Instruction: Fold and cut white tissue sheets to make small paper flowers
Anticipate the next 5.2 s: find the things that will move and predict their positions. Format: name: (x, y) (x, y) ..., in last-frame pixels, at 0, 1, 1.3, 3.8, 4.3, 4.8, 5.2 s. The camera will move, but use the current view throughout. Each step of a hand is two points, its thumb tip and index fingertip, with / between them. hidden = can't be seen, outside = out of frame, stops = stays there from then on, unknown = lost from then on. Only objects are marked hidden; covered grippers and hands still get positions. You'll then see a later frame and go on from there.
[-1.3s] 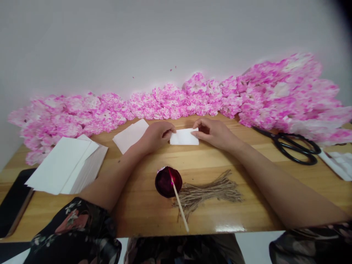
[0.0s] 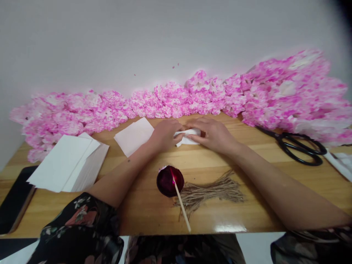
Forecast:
left hand: (183, 134)/(182, 134) (182, 134)/(181, 136) (181, 134)/(180, 136) (175, 136)/(172, 140) (173, 134)/(172, 139) unknown
right hand: (189, 134)/(184, 128) (194, 132)/(187, 133) (196, 129)/(189, 125) unknown

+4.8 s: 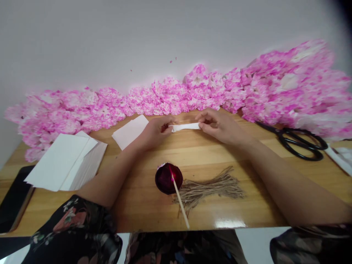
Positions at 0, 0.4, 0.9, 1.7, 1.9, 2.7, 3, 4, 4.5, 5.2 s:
white pleated tissue sheet: (186, 127) (186, 128) (184, 130) (184, 132) (184, 133) (185, 133) (185, 134) (184, 133) (183, 134) (183, 129)
right hand: (201, 125)/(195, 123) (200, 125)/(196, 129) (193, 130)/(189, 126) (191, 132)/(189, 132) (188, 135)/(185, 132) (189, 134)/(187, 133) (188, 134)/(188, 135) (211, 188)/(212, 187) (213, 186)/(210, 189) (216, 151)/(217, 153)

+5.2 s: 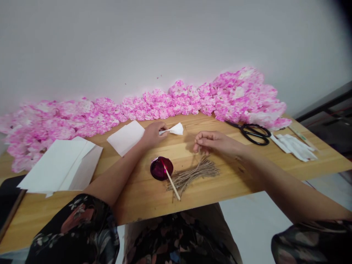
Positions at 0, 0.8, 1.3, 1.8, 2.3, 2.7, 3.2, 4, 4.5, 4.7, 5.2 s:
white pleated tissue sheet: (171, 130) (167, 120) (171, 119) (172, 119) (168, 116) (167, 116) (172, 121) (169, 122) (168, 123) (168, 123) (169, 128)
piece of brown twine: (195, 149) (175, 134) (168, 123) (169, 122) (167, 120) (167, 120) (170, 122) (167, 122) (167, 124) (168, 125) (171, 127)
left hand: (168, 132)/(167, 132) (163, 125)/(163, 125) (166, 125)/(167, 126) (166, 125)/(168, 123) (164, 122)/(164, 118) (162, 121)/(164, 117) (170, 121)/(169, 123) (169, 122)/(168, 122) (168, 121)/(166, 123) (167, 122)/(166, 125) (171, 126)/(170, 128)
right hand: (197, 142)/(198, 144) (167, 125)/(169, 127) (168, 120)/(171, 128) (168, 121)/(172, 130) (169, 121)/(173, 129) (170, 121)/(174, 128) (174, 120)/(172, 115) (172, 125)/(176, 132) (172, 126)/(172, 129) stops

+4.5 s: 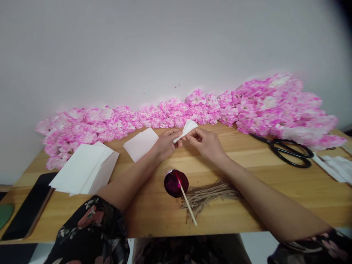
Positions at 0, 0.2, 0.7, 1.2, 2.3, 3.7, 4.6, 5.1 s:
white pleated tissue sheet: (184, 133) (184, 134) (185, 140) (187, 145) (185, 138) (184, 151) (184, 151) (189, 158)
piece of brown twine: (183, 135) (183, 136) (187, 139) (188, 141) hidden hidden hidden hidden
left hand: (184, 132)/(182, 134) (183, 133)/(182, 136) (187, 137)/(186, 139) (189, 141)/(185, 142) (185, 136)/(183, 137) (184, 145)/(183, 148) stops
right hand: (188, 137)/(188, 140) (188, 136)/(189, 139) (188, 138)/(190, 141) (190, 141)/(191, 145) (190, 139)/(187, 141) (187, 143)/(188, 146) stops

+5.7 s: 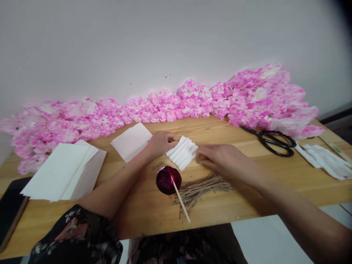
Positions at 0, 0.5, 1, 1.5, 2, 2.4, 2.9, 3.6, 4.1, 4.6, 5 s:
white pleated tissue sheet: (182, 153) (180, 152) (183, 147) (195, 130) (192, 139) (190, 140) (183, 142) (182, 142) (182, 143) (180, 133) (179, 131)
piece of brown twine: hidden hidden hidden (179, 139) (183, 143) (186, 146) (178, 134) hidden hidden (186, 140) (185, 138)
left hand: (176, 143)/(175, 146) (178, 144)/(176, 148) (176, 143)/(176, 145) (174, 129)/(171, 127) (187, 138)/(189, 133) (184, 138)/(184, 139) (180, 144)/(178, 146) (179, 144)/(179, 146) (179, 148)/(179, 149) (176, 137)/(176, 139) (175, 135)/(175, 135)
right hand: (200, 159)/(201, 160) (185, 154)/(182, 146) (185, 146)/(185, 146) (196, 127)/(196, 127) (188, 132)/(190, 133) (188, 131)/(189, 133) (189, 152)/(194, 149) (191, 145)/(191, 147) (191, 146)/(192, 149) (196, 141)/(197, 144) (195, 140)/(196, 142)

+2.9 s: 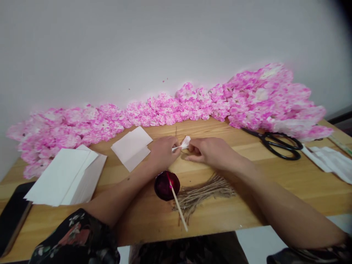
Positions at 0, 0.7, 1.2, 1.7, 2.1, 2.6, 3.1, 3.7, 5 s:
white pleated tissue sheet: (182, 145) (181, 145) (181, 147) (179, 137) (178, 135) (184, 143) (185, 144) (178, 131) (180, 137)
piece of brown twine: (177, 137) hidden hidden (185, 143) (183, 141) (184, 143) (182, 146) (177, 150) (181, 140)
left hand: (179, 147)/(177, 149) (178, 148)/(178, 149) (178, 151)/(178, 153) (174, 141)/(175, 142) (174, 139)/(174, 139) (182, 143)/(184, 143) (185, 141)/(182, 145) (175, 130)/(173, 132) (180, 134)/(177, 137)
right hand: (188, 156)/(194, 153) (190, 148)/(190, 151) (190, 149)/(192, 153) (195, 144)/(197, 147) (193, 143)/(195, 146) (191, 140)/(195, 143) (190, 135)/(184, 131) (180, 142)/(175, 139) (187, 145)/(190, 151)

